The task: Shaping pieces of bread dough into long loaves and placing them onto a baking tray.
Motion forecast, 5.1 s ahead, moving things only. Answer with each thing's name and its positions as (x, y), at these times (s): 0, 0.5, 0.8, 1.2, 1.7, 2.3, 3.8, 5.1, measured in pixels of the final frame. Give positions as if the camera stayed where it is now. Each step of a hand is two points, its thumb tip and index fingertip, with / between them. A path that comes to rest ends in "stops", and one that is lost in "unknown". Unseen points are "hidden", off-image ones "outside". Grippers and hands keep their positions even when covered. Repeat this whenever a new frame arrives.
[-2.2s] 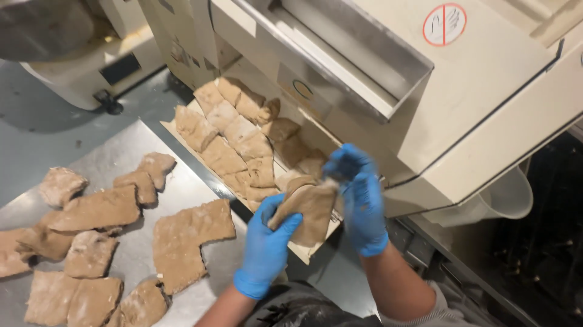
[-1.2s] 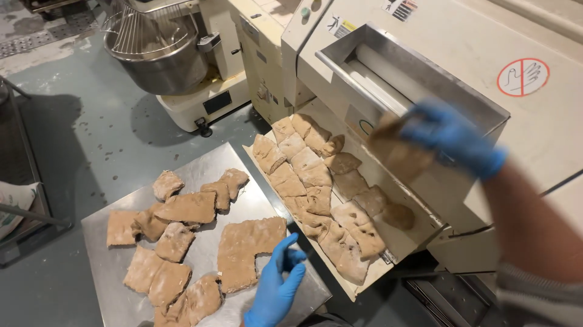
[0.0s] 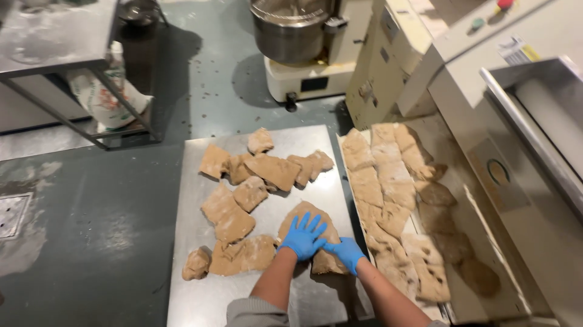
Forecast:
brown dough piece: (328, 261) (387, 244) (408, 258) (402, 291) outside (469, 270) hidden hidden
brown dough piece: (305, 216) (305, 216) (305, 216) (305, 216) (305, 216) (305, 216) (297, 219) (400, 296)
left hand: (325, 244)/(325, 226) (370, 243)/(370, 229) (387, 238)/(384, 231) (373, 244)/(367, 251) (388, 310)/(402, 289) (416, 275)/(419, 239) (322, 283)/(321, 273) (354, 246)/(352, 246)
right hand: (324, 244)/(326, 246) (395, 241)/(389, 230) (401, 249)/(412, 228) (420, 279)/(406, 276) (409, 277)/(383, 269) (465, 255)/(456, 237) (293, 214)/(299, 192) (457, 292)/(436, 286)

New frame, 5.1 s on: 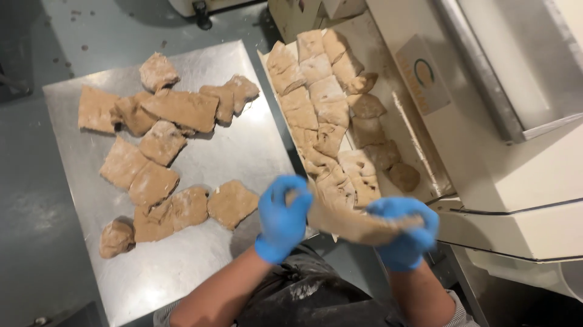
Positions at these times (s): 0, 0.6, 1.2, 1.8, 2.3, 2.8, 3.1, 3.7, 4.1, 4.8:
brown dough piece: (351, 224) (354, 268) (347, 191) (541, 49) (504, 53) stops
brown dough piece: (232, 203) (232, 203) (232, 203) (235, 200) (253, 216) (292, 200) (305, 203) (316, 202) (314, 238) (315, 256)
left hand: (301, 184)/(299, 183) (342, 256)/(335, 229) (342, 193)/(335, 181) (231, 194)/(216, 174) (249, 219)/(247, 206) (264, 184)/(276, 176) (292, 196)/(279, 168) (288, 192)/(288, 166) (279, 213)/(278, 203) (306, 216)/(315, 195)
right hand: (402, 206)/(383, 202) (372, 201)/(339, 178) (373, 196)/(367, 175) (554, 75)/(571, 58) (373, 150)/(371, 139) (310, 186)/(309, 162) (310, 202)/(315, 175) (327, 202)/(325, 182) (370, 241)/(361, 233) (308, 245)/(308, 229)

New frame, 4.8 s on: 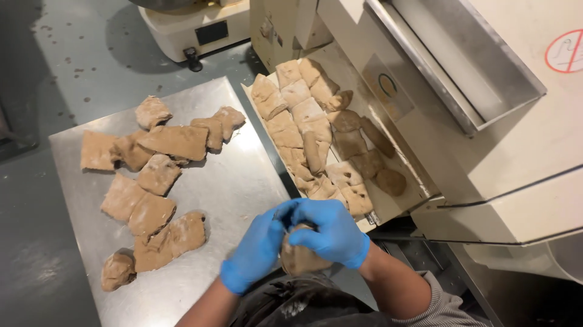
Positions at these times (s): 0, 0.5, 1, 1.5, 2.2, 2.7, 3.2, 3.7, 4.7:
brown dough piece: (377, 137) (377, 137) (377, 137) (377, 137) (377, 137) (309, 176) (245, 213) (238, 233) (245, 245)
brown dough piece: (302, 253) (304, 204) (304, 199) (333, 213) (444, 63) hidden hidden hidden hidden
left hand: (290, 217)/(299, 200) (298, 213)/(295, 196) (291, 197)/(291, 189) (307, 219)/(294, 193) (223, 242)/(228, 235) (223, 261)/(226, 254) (238, 187)/(227, 176) (254, 241)/(234, 215) (263, 299)/(263, 260)
right hand: (291, 239)/(295, 229) (330, 186)/(315, 181) (319, 197)/(307, 193) (331, 209)/(327, 187) (382, 125)/(373, 115) (358, 152)/(367, 146) (239, 180)/(247, 178) (253, 233)/(259, 202) (266, 267)/(266, 233)

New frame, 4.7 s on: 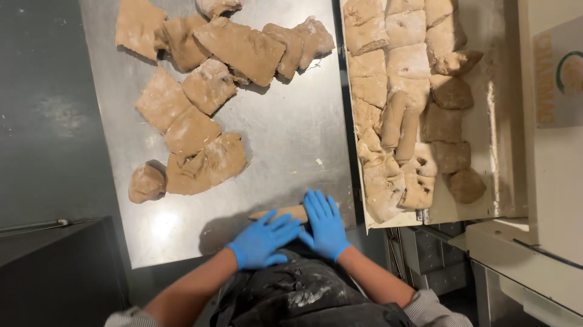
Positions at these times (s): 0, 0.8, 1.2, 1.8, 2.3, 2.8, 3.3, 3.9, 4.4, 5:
brown dough piece: (291, 213) (297, 203) (296, 171) outside outside outside outside hidden hidden hidden
brown dough piece: (407, 134) (407, 134) (407, 134) (407, 134) (407, 134) (407, 134) (407, 134) (407, 134) (407, 134) (365, 143)
left hand: (285, 259)/(296, 224) (277, 235)/(292, 209) (290, 184)/(286, 148) (385, 309)/(377, 294) outside outside outside outside outside (293, 238)/(287, 222)
right hand: (297, 231)/(307, 197) (298, 216)/(304, 181) (373, 178)/(388, 161) outside outside outside outside outside (418, 209)/(412, 196) (357, 157)/(373, 144)

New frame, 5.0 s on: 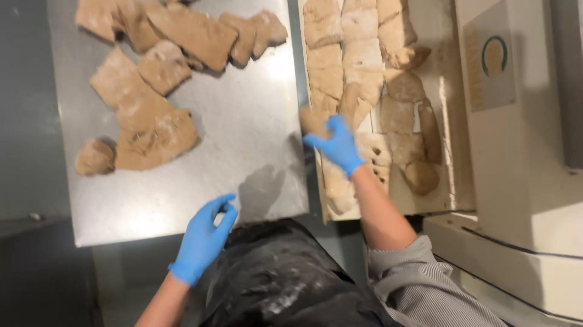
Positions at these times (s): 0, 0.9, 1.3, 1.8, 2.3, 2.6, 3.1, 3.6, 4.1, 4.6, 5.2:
brown dough piece: (316, 125) (257, 151) (252, 178) (254, 192) (261, 200) (249, 170) (288, 211) outside outside outside outside
left hand: (232, 212)/(231, 198) (253, 119)/(235, 95) (259, 197)/(241, 164) (250, 226)/(237, 184) (246, 242)/(251, 205) (245, 188)/(237, 147) (284, 200)/(288, 203) outside outside outside outside
right hand: (309, 140)/(326, 128) (261, 118)/(281, 95) (258, 190)/(271, 157) (272, 211)/(278, 176) (277, 227)/(278, 191) (273, 160)/(286, 129) (362, 308)/(370, 299) outside outside outside outside

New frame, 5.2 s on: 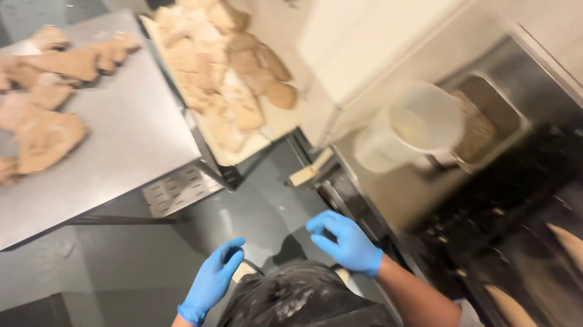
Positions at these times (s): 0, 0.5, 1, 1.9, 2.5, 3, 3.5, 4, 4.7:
brown dough piece: (274, 63) (273, 62) (181, 72) (127, 138) (130, 130) (131, 135) (141, 133) (287, 295) outside
left hand: (240, 256)/(241, 242) (148, 216)/(153, 206) (101, 150)/(106, 148) (140, 154)/(131, 122) (138, 155)/(131, 124) (132, 163)/(134, 130) (141, 140)/(148, 129) (274, 309)/(285, 292) outside
right hand: (315, 240)/(310, 230) (279, 77)/(285, 67) (183, 87)/(193, 70) (135, 132)/(141, 104) (142, 132)/(148, 102) (149, 146)/(144, 118) (212, 159)/(225, 143) (273, 311)/(308, 280) outside

